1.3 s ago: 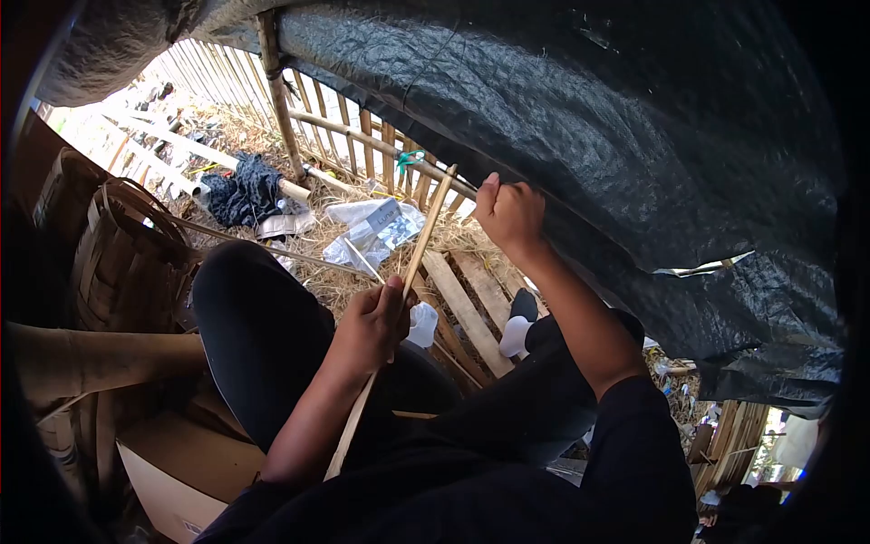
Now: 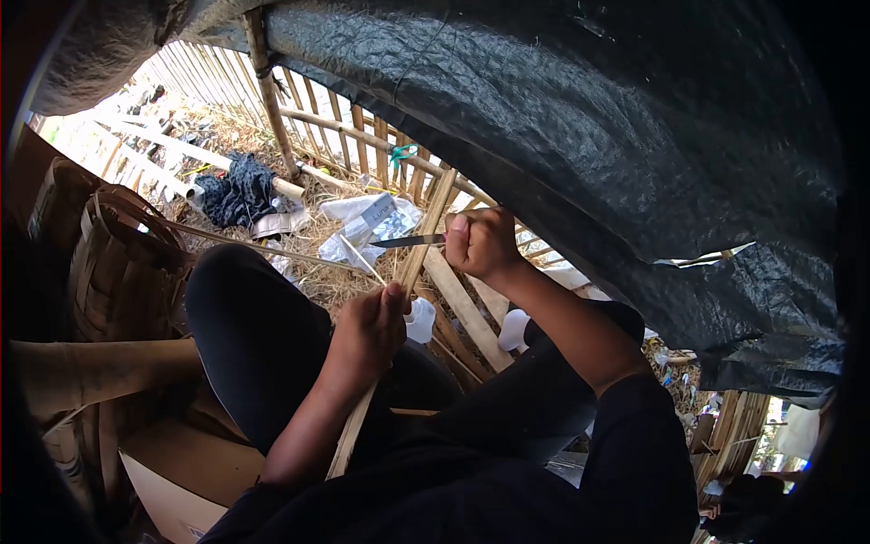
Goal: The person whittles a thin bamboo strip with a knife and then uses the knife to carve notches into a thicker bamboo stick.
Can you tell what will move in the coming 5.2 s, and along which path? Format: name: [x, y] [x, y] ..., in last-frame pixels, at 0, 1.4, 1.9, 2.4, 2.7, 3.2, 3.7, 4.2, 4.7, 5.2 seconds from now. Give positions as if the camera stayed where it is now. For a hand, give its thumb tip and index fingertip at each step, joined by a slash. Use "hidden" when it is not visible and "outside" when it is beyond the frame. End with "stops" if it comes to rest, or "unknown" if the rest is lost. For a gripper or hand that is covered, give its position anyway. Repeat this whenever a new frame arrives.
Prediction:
flat bamboo strip: [394, 316] [399, 312] [392, 322] [388, 320] [392, 321] [397, 324] [411, 336] [422, 315] [399, 312] [395, 316]
small knife with pink handle: [440, 238] [484, 160] [459, 178] [457, 179] [455, 184] [460, 203] [473, 198] [473, 197] [464, 211] [450, 236]
left hand: [402, 279]/[403, 320] [397, 279]/[411, 320] [393, 286]/[406, 324] [387, 281]/[404, 318] [391, 285]/[403, 323] [400, 288]/[409, 324] [403, 520]/outside [368, 432]/[395, 450] [414, 287]/[420, 323] [410, 292]/[408, 323]
right hand: [447, 217]/[457, 238] [493, 156]/[484, 187] [462, 177]/[476, 209] [461, 177]/[477, 211] [459, 181]/[474, 212] [435, 209]/[456, 236] [451, 218]/[463, 229] [450, 215]/[462, 228] [465, 214]/[459, 216] [464, 215]/[466, 240]

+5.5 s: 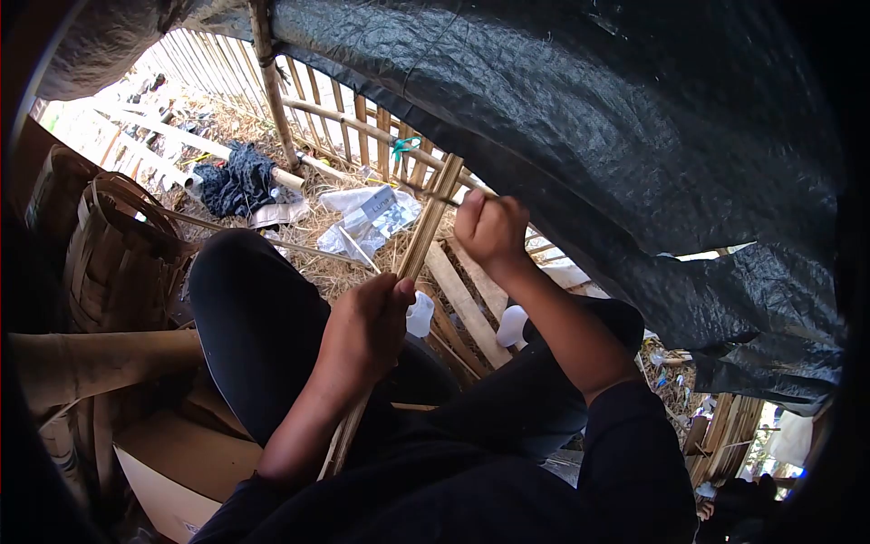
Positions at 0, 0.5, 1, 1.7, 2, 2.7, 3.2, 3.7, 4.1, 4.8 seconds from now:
flat bamboo strip: [394, 306] [401, 309] [400, 312] [408, 307] [406, 310] [406, 305] [412, 302] [414, 304] [416, 294] [464, 293]
small knife with pink handle: [459, 205] [464, 198] [480, 187] [464, 219] [461, 217] [485, 183] [475, 199] [470, 202] [499, 151] [559, 141]
left hand: [412, 277]/[410, 306] [414, 288]/[412, 315] [416, 287]/[416, 318] [412, 271]/[421, 317] [408, 273]/[417, 318] [410, 273]/[411, 324] [408, 270]/[421, 316] [414, 272]/[424, 319] [416, 270]/[431, 309] [465, 281]/[481, 318]
right hand: [473, 189]/[475, 217] [481, 184]/[483, 215] [494, 167]/[495, 198] [483, 198]/[480, 229] [480, 198]/[482, 223] [494, 166]/[498, 197] [484, 184]/[492, 214] [485, 183]/[489, 206] [498, 156]/[498, 202] [540, 134]/[525, 147]

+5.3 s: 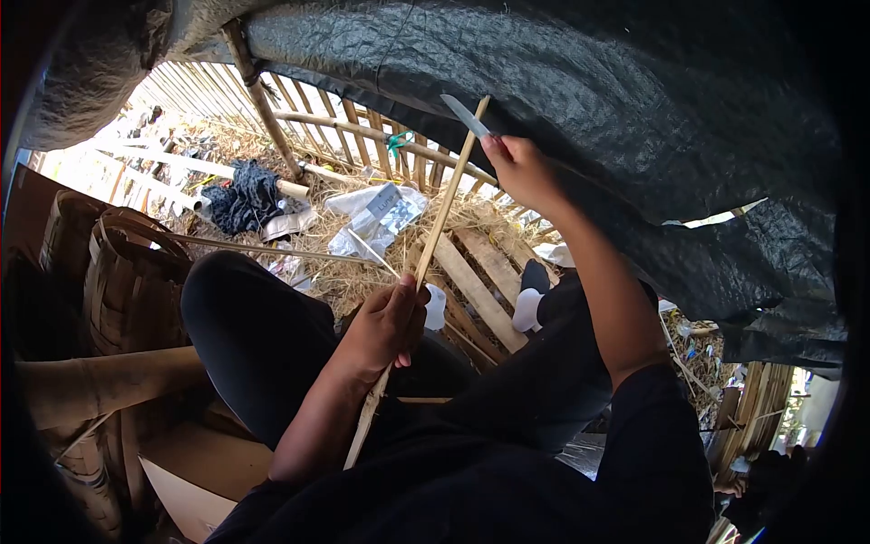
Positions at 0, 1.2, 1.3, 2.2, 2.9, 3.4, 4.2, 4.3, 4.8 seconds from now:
flat bamboo strip: [420, 279] [403, 282] [405, 278] [399, 274] [402, 276] [402, 272] [394, 271] [393, 276] [397, 282]
small knife with pink handle: [487, 137] [459, 161] [461, 156] [463, 144] [469, 142] [468, 139] [439, 167] [443, 162] [455, 156]
left hand: [410, 270]/[426, 308] [395, 272]/[406, 311] [395, 270]/[406, 311] [388, 272]/[394, 320] [387, 277]/[402, 323] [387, 275]/[399, 322] [380, 276]/[386, 324] [379, 275]/[385, 323] [385, 283]/[389, 329]
right hand: [482, 135]/[492, 156] [458, 158]/[484, 191] [458, 150]/[484, 182] [464, 134]/[496, 165] [463, 143]/[491, 173] [469, 130]/[496, 161] [434, 165]/[470, 199] [442, 153]/[473, 190] [451, 150]/[479, 184]

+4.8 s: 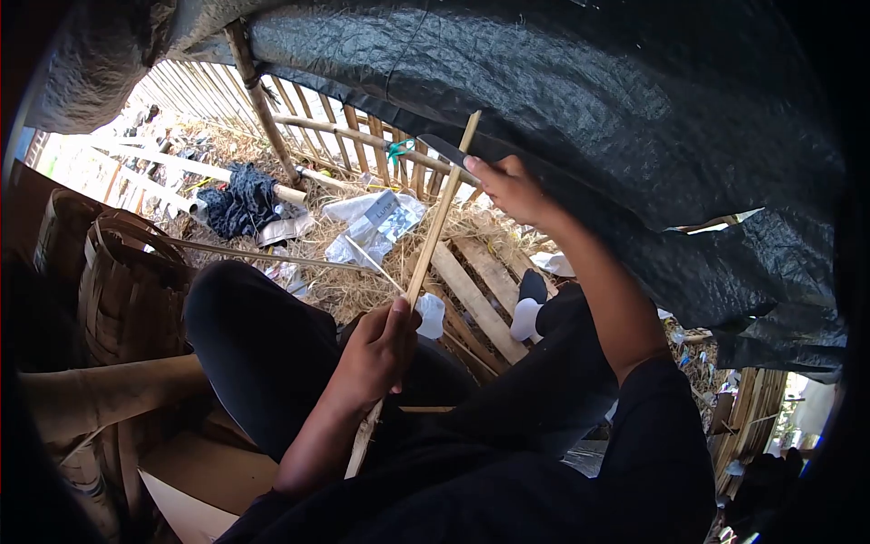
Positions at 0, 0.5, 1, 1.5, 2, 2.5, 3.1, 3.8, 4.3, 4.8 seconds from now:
flat bamboo strip: [413, 291] [410, 291] [423, 288] [417, 289] [413, 286] [410, 285] [399, 290] [398, 294] [408, 310] [393, 323]
small knife with pink handle: [468, 165] [463, 166] [482, 140] [471, 148] [457, 166] [451, 181] [414, 244] [438, 264] [440, 259] [433, 256]
left hand: [400, 292]/[405, 339] [397, 294]/[401, 342] [408, 299]/[426, 338] [404, 295]/[409, 339] [400, 293]/[409, 341] [395, 292]/[404, 338] [386, 286]/[403, 332] [395, 280]/[408, 316] [410, 270]/[428, 295] [401, 256]/[422, 289]
right hand: [464, 159]/[490, 194] [463, 159]/[489, 193] [479, 135]/[508, 170] [474, 138]/[503, 173] [455, 162]/[484, 195] [448, 182]/[480, 219] [418, 239]/[457, 269] [432, 253]/[458, 267] [434, 232]/[457, 256] [433, 235]/[450, 266]

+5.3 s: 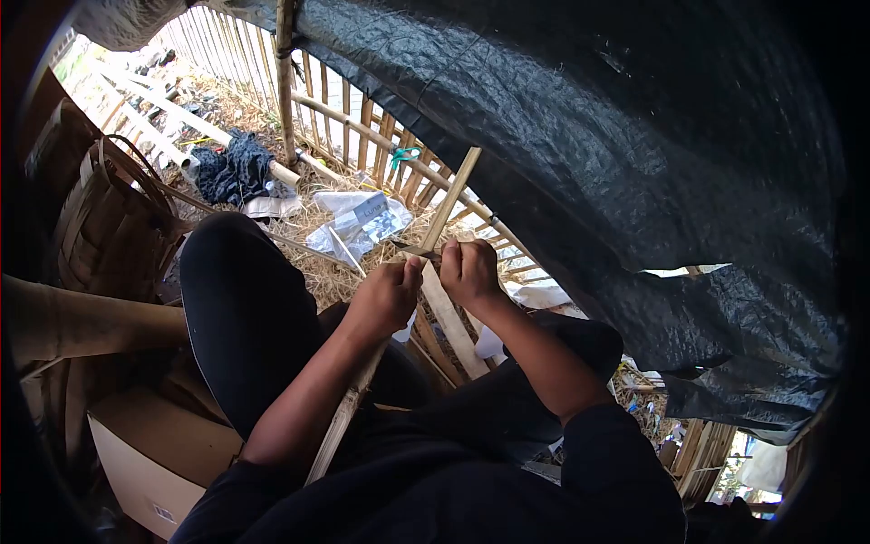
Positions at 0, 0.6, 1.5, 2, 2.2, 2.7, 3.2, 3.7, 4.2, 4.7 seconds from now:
flat bamboo strip: [396, 310] [398, 304] [396, 301] [403, 304] [398, 302] [400, 300] [406, 297] [407, 294] [416, 294] [414, 286]
small knife with pink handle: [438, 258] [439, 247] [447, 226] [465, 202] [441, 235] [444, 233] [469, 203] [463, 206] [485, 188] [478, 191]
left hand: [423, 256]/[412, 287] [420, 256]/[416, 294] [406, 269]/[401, 305] [414, 274]/[405, 310] [408, 274]/[397, 306] [409, 277]/[399, 310] [415, 276]/[409, 310] [411, 274]/[411, 322] [420, 278]/[413, 326] [414, 277]/[405, 327]
right hand: [444, 238]/[450, 261] [447, 232]/[454, 254] [456, 212]/[458, 236] [468, 196]/[470, 220] [451, 218]/[458, 240] [454, 219]/[460, 245] [476, 192]/[477, 219] [474, 195]/[481, 218] [492, 178]/[497, 204] [489, 177]/[491, 199]

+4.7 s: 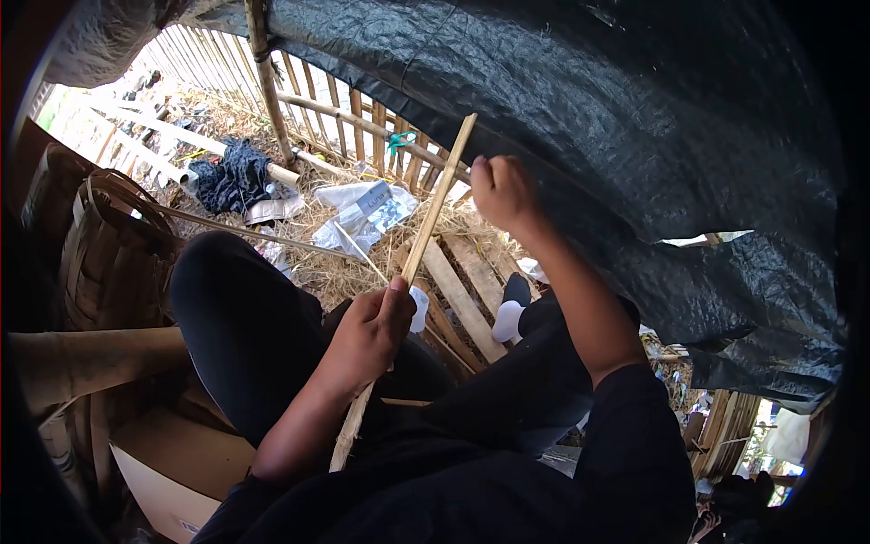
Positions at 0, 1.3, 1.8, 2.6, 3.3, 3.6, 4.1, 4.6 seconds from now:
small knife with pink handle: [470, 171] [452, 232] [437, 230] [445, 205] [529, 147] [519, 151] [482, 186] [455, 227]
left hand: [402, 276]/[399, 330] [403, 269]/[415, 318] [396, 274]/[390, 323] [393, 276]/[389, 327] [411, 289]/[405, 324] [412, 297]/[396, 296] [404, 261]/[427, 290] [422, 264]/[423, 308]
right hand: [480, 155]/[486, 178] [461, 207]/[472, 237] [448, 209]/[462, 238] [455, 190]/[467, 217] [541, 125]/[534, 156] [527, 127]/[521, 176] [477, 185]/[490, 201] [464, 207]/[479, 238]

